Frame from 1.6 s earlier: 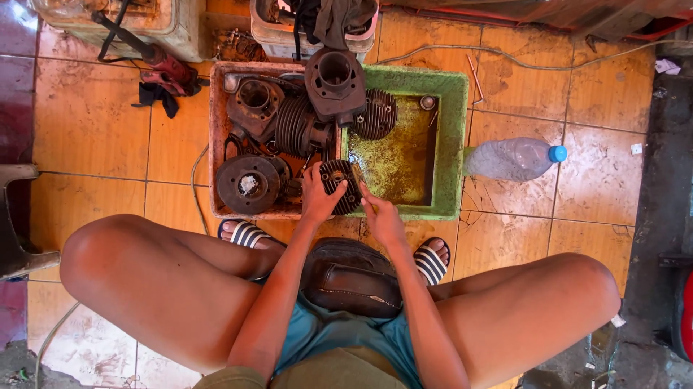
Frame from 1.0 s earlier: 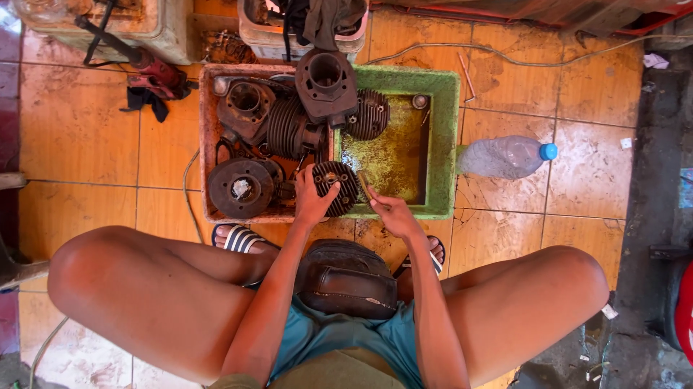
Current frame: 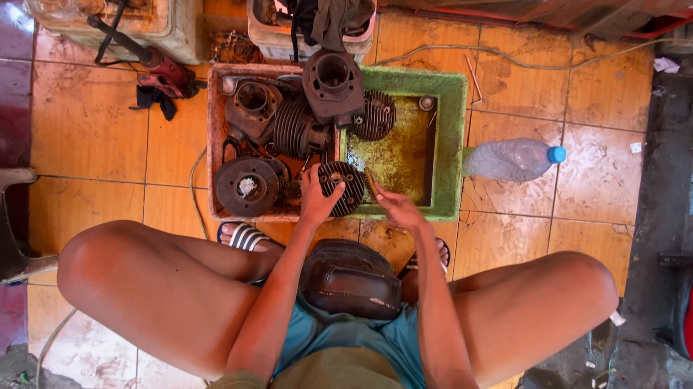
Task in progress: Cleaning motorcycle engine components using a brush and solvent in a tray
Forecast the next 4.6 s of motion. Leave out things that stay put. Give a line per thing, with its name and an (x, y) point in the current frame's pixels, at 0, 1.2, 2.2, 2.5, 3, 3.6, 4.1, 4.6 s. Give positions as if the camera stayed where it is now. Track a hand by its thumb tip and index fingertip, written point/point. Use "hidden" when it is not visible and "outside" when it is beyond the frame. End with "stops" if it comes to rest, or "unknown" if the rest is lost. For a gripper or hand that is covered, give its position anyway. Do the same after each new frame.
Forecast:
yellow-handled wire brush: (379, 193) (364, 204) (359, 196) (363, 199) (366, 213) (357, 195) (359, 193) (362, 203)
right hand: (375, 197)/(375, 188) (365, 215)/(360, 201) (362, 208)/(355, 193) (365, 211)/(359, 199) (370, 224)/(363, 210) (359, 207)/(353, 192) (362, 207)/(356, 189) (362, 215)/(356, 198)

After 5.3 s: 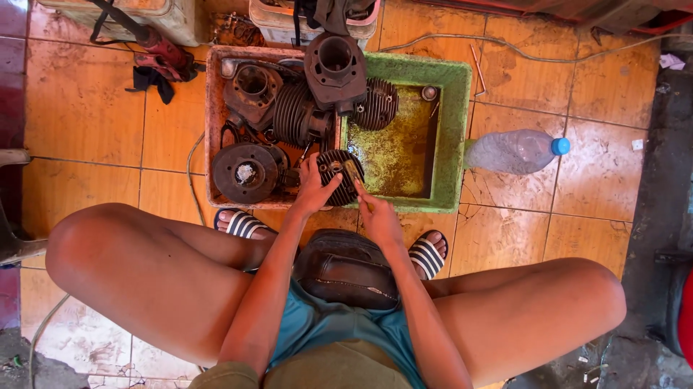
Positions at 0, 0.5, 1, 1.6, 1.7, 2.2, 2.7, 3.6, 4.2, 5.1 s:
yellow-handled wire brush: (360, 188) (365, 197) (380, 191) (365, 199) (360, 192) (354, 181) (369, 194) (371, 207) (376, 206) (382, 166)
left hand: (342, 173)/(316, 151) (342, 173)/(317, 151) (340, 173)/(316, 152) (342, 172)/(318, 150) (341, 172)/(317, 151) (342, 172)/(318, 150) (340, 172)/(317, 152) (343, 172)/(319, 151) (342, 171)/(317, 149) (334, 171)/(307, 167)
right hand: (358, 200)/(354, 185) (368, 212)/(361, 197) (376, 203)/(372, 186) (365, 209)/(358, 198) (363, 207)/(356, 195) (355, 191)/(350, 176) (370, 205)/(364, 194) (374, 217)/(370, 208) (371, 214)/(373, 206) (363, 167)/(380, 164)

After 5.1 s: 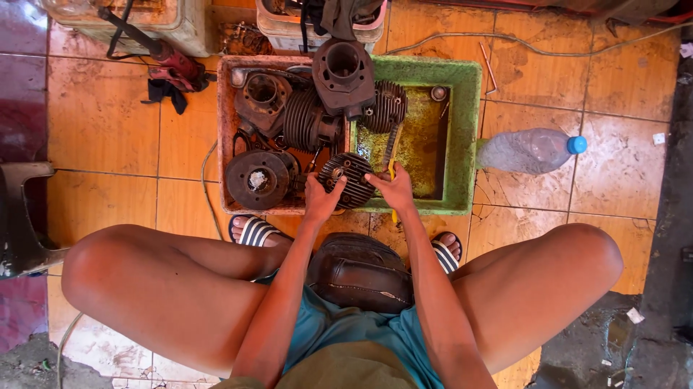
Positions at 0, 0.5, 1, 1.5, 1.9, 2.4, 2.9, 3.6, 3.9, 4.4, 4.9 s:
yellow-handled wire brush: (392, 171) (396, 181) (392, 179) (392, 176) (393, 188) (395, 173) (384, 174) (366, 185) (366, 192) (364, 182) (362, 169)
left hand: (344, 176)/(317, 172) (335, 172)/(322, 165) (330, 182)/(316, 168) (343, 181)/(319, 160) (348, 170)/(331, 150) (339, 173)/(312, 173) (347, 167)/(323, 157) (342, 167)/(329, 150) stops
right hand: (373, 172)/(390, 169) (372, 179)/(387, 183) (368, 175)/(385, 179) (373, 175)/(390, 178) (372, 188)/(391, 189) (371, 169)/(388, 171) (373, 172)/(376, 179) (362, 203)/(366, 194) (365, 209)/(368, 197) (363, 197)/(366, 180) (360, 182)/(362, 170)

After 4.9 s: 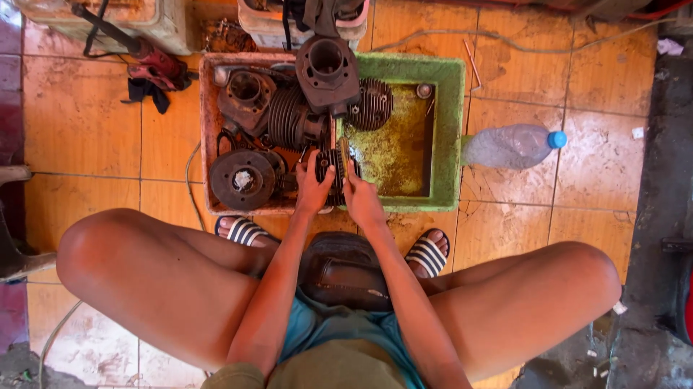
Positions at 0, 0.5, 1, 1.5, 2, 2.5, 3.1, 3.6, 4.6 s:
yellow-handled wire brush: (348, 169) (348, 174) (346, 181) (346, 184) (345, 179) (346, 180) (347, 189) (345, 180) (343, 164)
right hand: (345, 181)/(348, 169) (346, 189)/(349, 177) (341, 199)/(346, 179) (342, 202)/(347, 181) (341, 201)/(346, 181) (342, 199)/(347, 179) (345, 207)/(351, 187) (341, 199)/(347, 179) (342, 178)/(346, 162)

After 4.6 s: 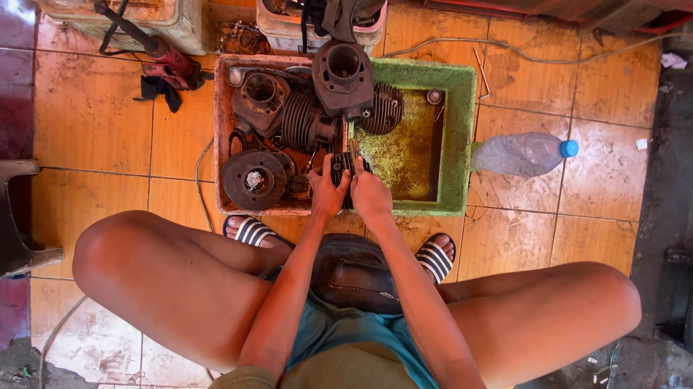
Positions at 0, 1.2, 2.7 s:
yellow-handled wire brush: (357, 165) (358, 162) (365, 197)
right hand: (356, 179)/(360, 164) (353, 179)/(358, 160) (362, 216)/(367, 191)

